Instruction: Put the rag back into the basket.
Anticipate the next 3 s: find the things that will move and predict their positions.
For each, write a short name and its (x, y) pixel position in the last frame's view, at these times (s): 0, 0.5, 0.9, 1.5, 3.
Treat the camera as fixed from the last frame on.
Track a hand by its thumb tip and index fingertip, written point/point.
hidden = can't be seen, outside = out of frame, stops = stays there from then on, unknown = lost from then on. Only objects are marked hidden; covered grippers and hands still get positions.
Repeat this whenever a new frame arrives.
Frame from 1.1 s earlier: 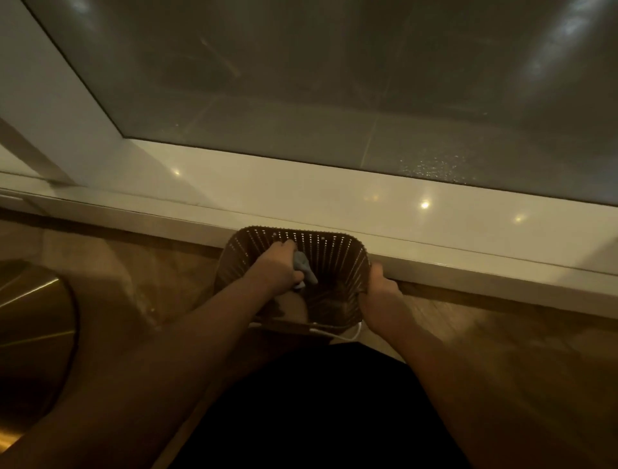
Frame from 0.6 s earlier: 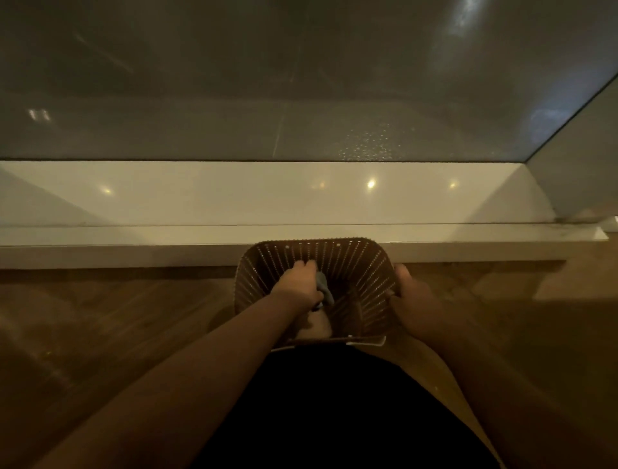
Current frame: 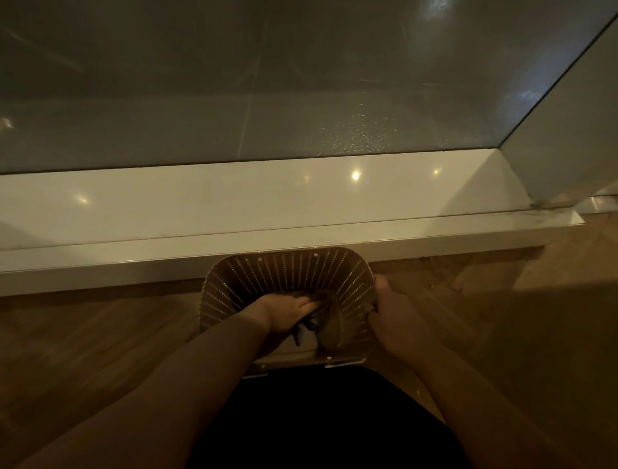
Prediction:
gray-blue rag: (308, 323) (308, 311) (287, 317) (346, 320) (523, 311)
brown slotted plastic basket: (288, 309) (288, 308) (294, 316) (349, 317) (546, 328)
left hand: (298, 317)/(323, 295) (288, 331)/(319, 287) (276, 304)/(279, 286) (279, 262)/(269, 254) (484, 273)/(489, 224)
right hand: (361, 292)/(356, 290) (362, 295)/(359, 290) (367, 307)/(358, 302) (429, 347)/(432, 342) (600, 378)/outside

